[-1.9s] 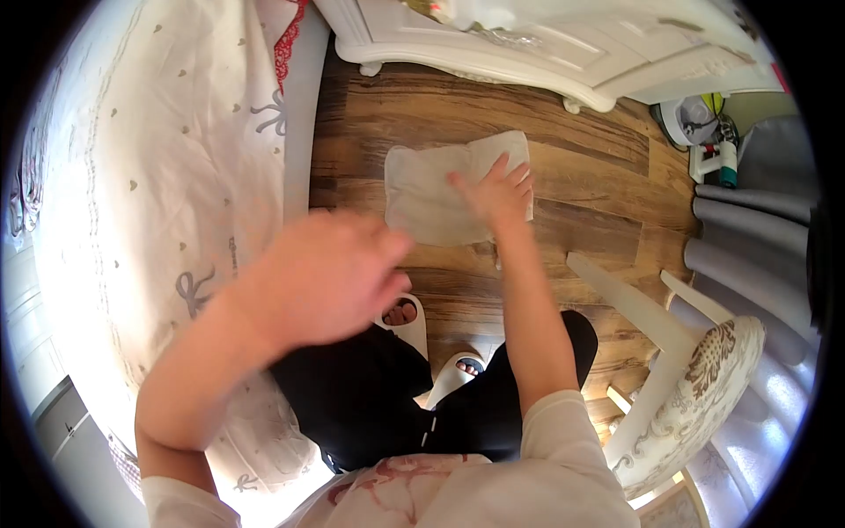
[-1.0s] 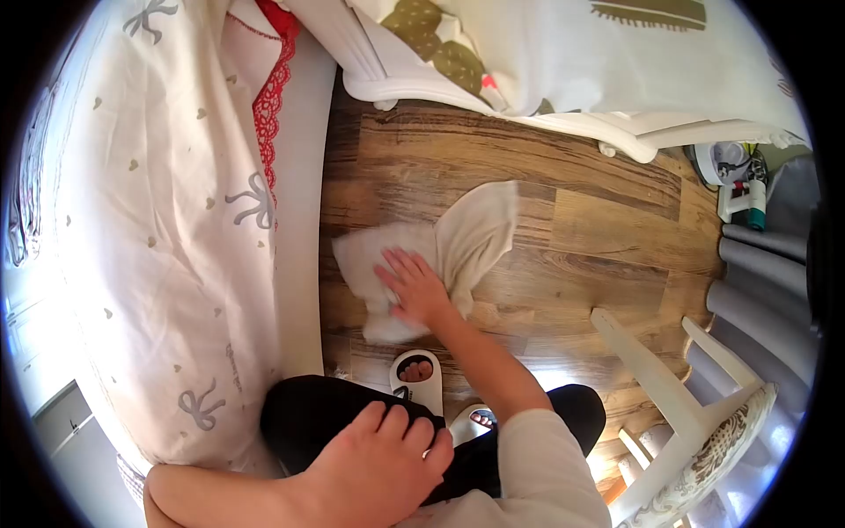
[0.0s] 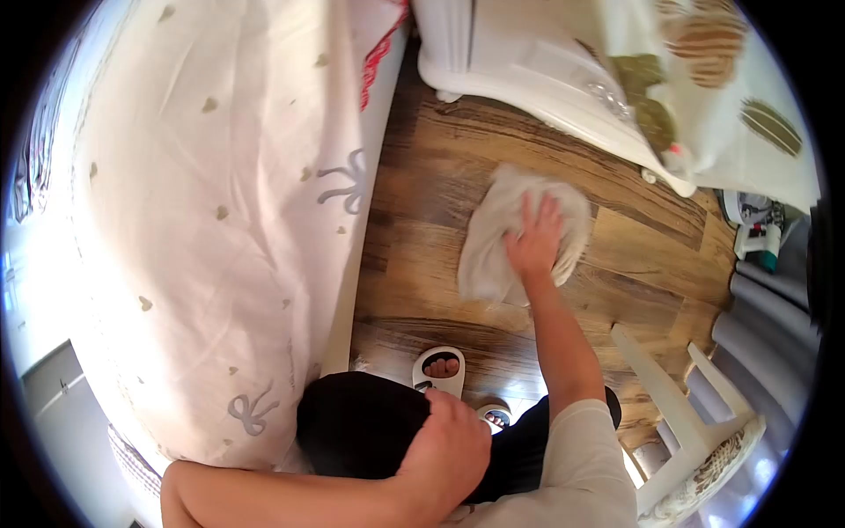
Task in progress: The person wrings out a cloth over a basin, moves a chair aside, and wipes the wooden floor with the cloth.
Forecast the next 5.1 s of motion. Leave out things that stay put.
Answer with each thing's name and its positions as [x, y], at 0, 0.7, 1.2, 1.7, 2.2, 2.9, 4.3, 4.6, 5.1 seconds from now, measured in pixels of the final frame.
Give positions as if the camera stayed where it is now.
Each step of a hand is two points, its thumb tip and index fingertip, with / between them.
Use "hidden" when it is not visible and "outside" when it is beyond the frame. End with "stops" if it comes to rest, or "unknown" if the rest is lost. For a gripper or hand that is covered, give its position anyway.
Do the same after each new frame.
white cleaning cloth: [522, 238] [567, 232] [516, 245] [634, 280] [538, 273] [625, 283] [625, 283] [625, 283] [631, 266]
cream upholstered chair: [700, 462] [700, 462] [700, 462] [700, 462] [700, 462] [700, 462] [668, 510] [673, 503] [673, 503]
left hand: [459, 443]/[451, 424] [430, 450]/[420, 427] [441, 422]/[433, 406] [464, 447]/[463, 425] [472, 490]/[501, 472] [476, 481]/[496, 462] [501, 480]/[534, 468] [530, 482]/[560, 469] [544, 311]/[547, 301]
right hand: [505, 232]/[520, 195] [562, 227]/[583, 197] [458, 270]/[460, 230] [622, 277]/[639, 269] [499, 283]/[501, 250] [629, 328]/[651, 314] [625, 408]/[635, 399] [645, 343]/[671, 322] [598, 268]/[627, 233]

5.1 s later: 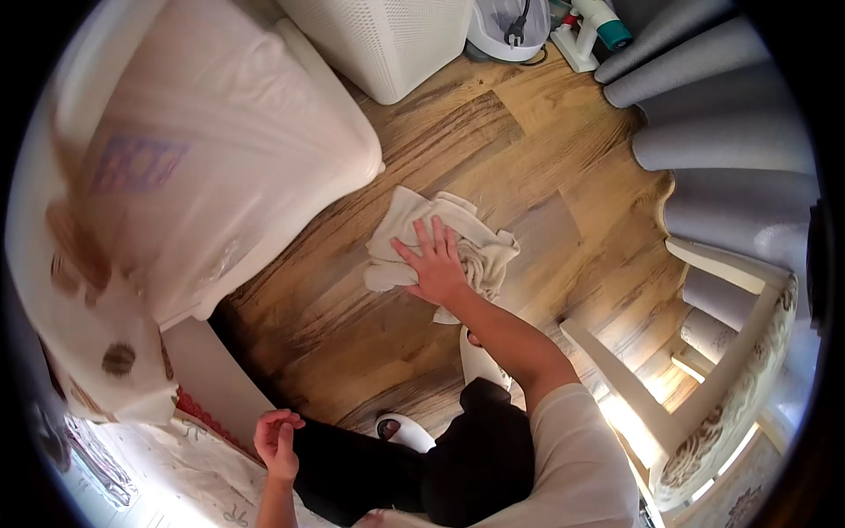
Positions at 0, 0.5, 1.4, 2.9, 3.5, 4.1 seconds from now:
white cleaning cloth: [442, 251] [571, 194] [576, 181] [606, 171] [583, 198] [625, 284]
left hand: [287, 424]/[288, 416] [276, 416]/[277, 406] [285, 429]/[291, 431] [291, 394]/[294, 391] [319, 385]/[323, 383] [304, 411]/[309, 406]
right hand: [408, 290]/[396, 242] [540, 188]/[567, 166] [562, 162]/[592, 152] [595, 155]/[615, 137] [546, 183]/[570, 154] [622, 249]/[641, 261]

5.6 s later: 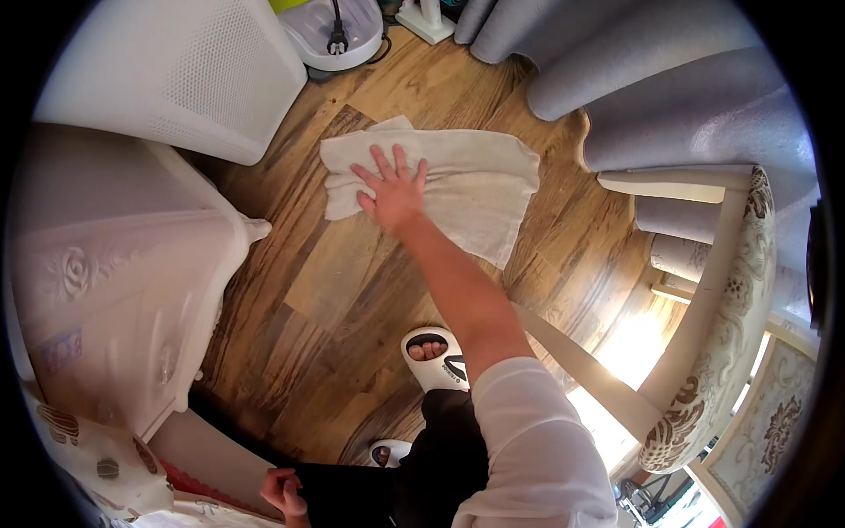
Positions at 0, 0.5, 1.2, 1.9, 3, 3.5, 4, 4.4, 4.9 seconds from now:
white cleaning cloth: [436, 185] [566, 230] [509, 170] [401, 165] [521, 241] [485, 301] stops
cream upholstered chair: [720, 323] [720, 323] [720, 323] [720, 323] [720, 323] [720, 323] [713, 331] [714, 347] [715, 349]
left hand: [286, 478]/[289, 472] [288, 482]/[291, 477] [286, 467]/[290, 462] [291, 471]/[294, 468] [298, 476]/[298, 470] [370, 431]/[374, 424] [651, 448]/[654, 393] [650, 455]/[642, 380] [715, 383]/[701, 377]
right hand: [362, 194]/[357, 165] [569, 204]/[584, 211] [490, 162]/[509, 144] [357, 202]/[357, 170] [469, 234]/[492, 221] [521, 407]/[511, 390] [718, 498]/[726, 473] [727, 498]/[731, 489] unknown

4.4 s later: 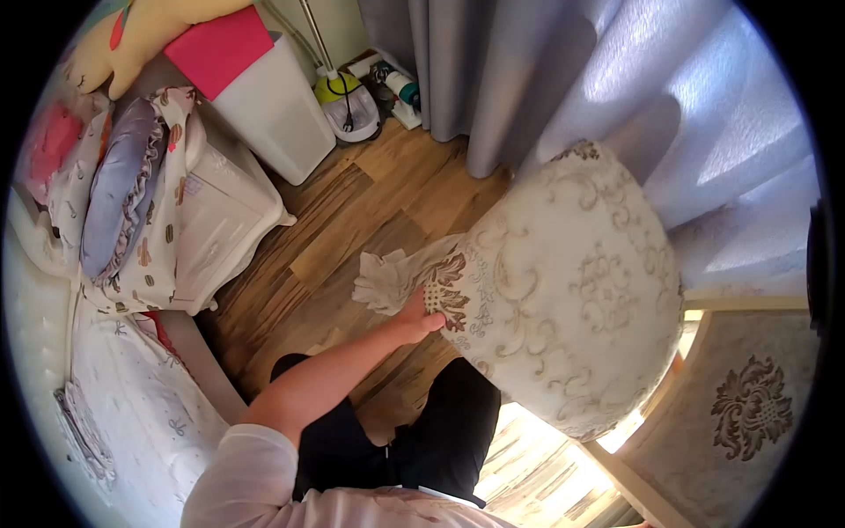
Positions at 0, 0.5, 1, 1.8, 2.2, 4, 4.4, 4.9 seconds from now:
white cleaning cloth: [400, 277] [400, 277] [400, 277] [400, 277] [400, 277] hidden [432, 217] [533, 246]
cream upholstered chair: [568, 290] [570, 292] [545, 275] [421, 137] [404, 130] hidden [377, 84] [383, 105]
left hand: [441, 314]/[460, 285] [474, 243]/[493, 265] [377, 204]/[433, 217] [262, 72]/[295, 75] [279, 69]/[299, 74] unknown
right hand: [672, 509]/[683, 505] [707, 519]/[712, 520] unknown

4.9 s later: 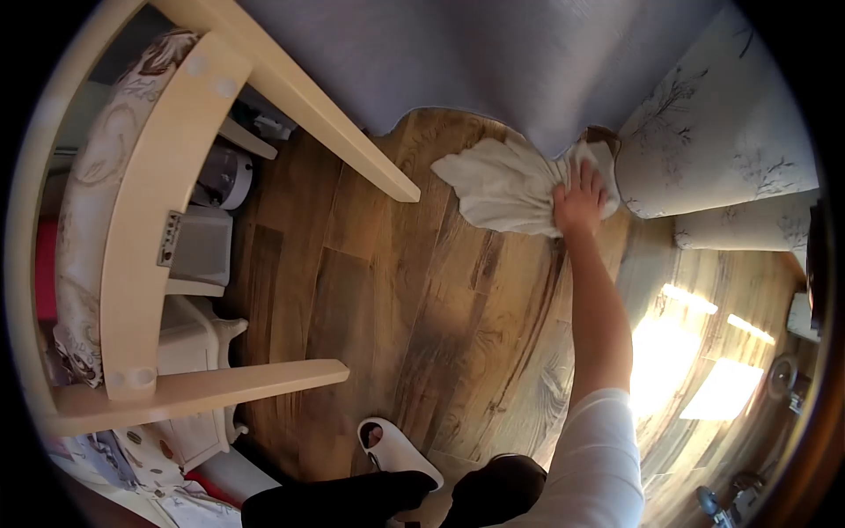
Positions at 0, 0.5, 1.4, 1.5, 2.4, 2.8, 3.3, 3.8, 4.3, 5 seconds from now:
white cleaning cloth: [526, 186] [420, 352] [458, 370] [495, 333] [482, 354] [472, 363] [406, 396] [365, 408] [356, 455] [365, 463]
cream upholstered chair: [132, 211] [153, 231] [136, 270] [140, 267] [143, 321] [170, 357] [175, 466] stops
right hand: [556, 185]/[571, 164] [455, 352]/[432, 340] [444, 385]/[425, 394] [485, 323]/[454, 321] [467, 372]/[440, 342] [466, 367]/[438, 338] [380, 428]/[355, 416] [353, 409]/[328, 394] [371, 439]/[359, 413] [375, 460]/[367, 463]

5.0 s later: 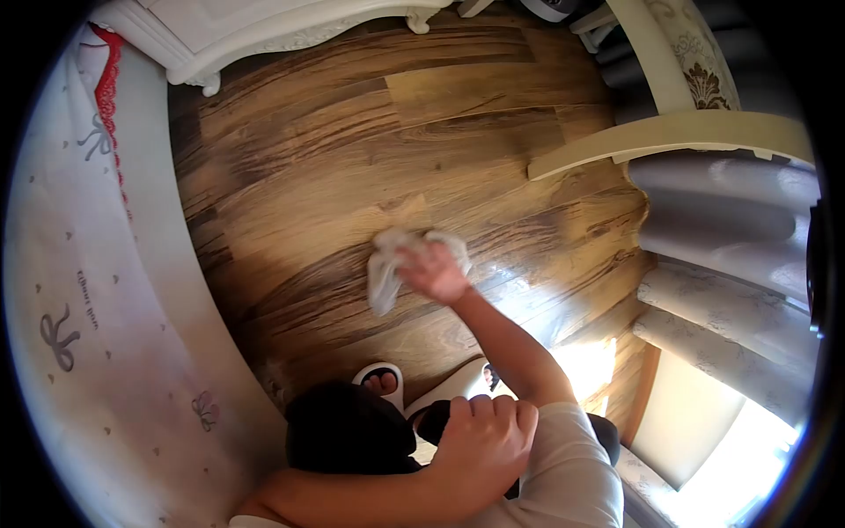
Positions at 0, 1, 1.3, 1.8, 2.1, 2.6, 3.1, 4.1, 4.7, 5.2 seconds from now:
white cleaning cloth: [415, 267] [354, 288] [375, 208] [361, 270] [344, 243] [483, 267] [455, 280] [610, 252] [516, 336] [599, 294]
left hand: [509, 433]/[504, 422] [480, 497]/[483, 484] [462, 499]/[459, 490] [484, 481]/[474, 471] [462, 496]/[455, 483] [490, 514]/[485, 501] [557, 491]/[548, 481] [608, 409]/[606, 391] [596, 445]/[601, 425] [585, 484]/[586, 463]
right hand: [409, 272]/[397, 268] [352, 300]/[333, 292] [340, 212]/[337, 186] [365, 284]/[347, 279] [319, 264]/[301, 242] [473, 292]/[476, 265] [449, 302]/[436, 280] [605, 255]/[609, 237] [507, 360]/[495, 350] [588, 288]/[597, 272]

